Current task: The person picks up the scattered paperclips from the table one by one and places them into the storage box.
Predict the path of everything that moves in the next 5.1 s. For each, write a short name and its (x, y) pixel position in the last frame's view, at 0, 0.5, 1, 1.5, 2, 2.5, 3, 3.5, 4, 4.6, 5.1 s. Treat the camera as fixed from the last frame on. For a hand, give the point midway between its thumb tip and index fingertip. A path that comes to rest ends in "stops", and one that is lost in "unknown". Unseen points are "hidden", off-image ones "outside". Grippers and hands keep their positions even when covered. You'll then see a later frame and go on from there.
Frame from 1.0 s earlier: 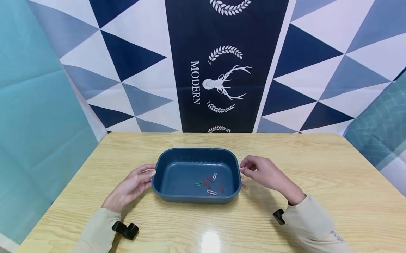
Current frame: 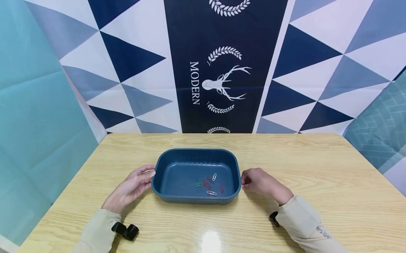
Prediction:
pink paperclip: (245, 187) (244, 188) (244, 188) (246, 186) (248, 185) (249, 180) (249, 175) (249, 166) (247, 164) (232, 171) (228, 175)
right hand: (250, 186) (252, 188) (255, 189) (254, 187) (256, 186) (257, 181) (257, 174) (254, 167) (253, 164) (239, 172) (235, 178)

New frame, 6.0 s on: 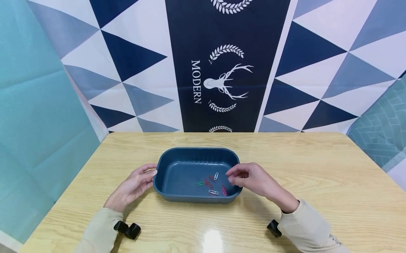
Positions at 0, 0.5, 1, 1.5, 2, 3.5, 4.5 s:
right hand: (234, 178) (235, 177) (238, 172) (250, 160) (251, 165) (252, 177) (253, 175)

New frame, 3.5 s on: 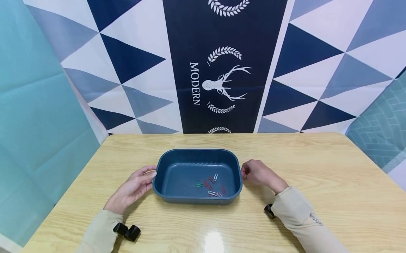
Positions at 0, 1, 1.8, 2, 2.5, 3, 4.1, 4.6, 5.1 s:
pink paperclip: hidden (245, 176) (247, 173) (248, 171) (248, 170) (245, 165) (224, 174) (225, 187) (225, 187)
right hand: (251, 178) (252, 176) (256, 172) (256, 171) (255, 171) (251, 164) (231, 173) (232, 170) (235, 169)

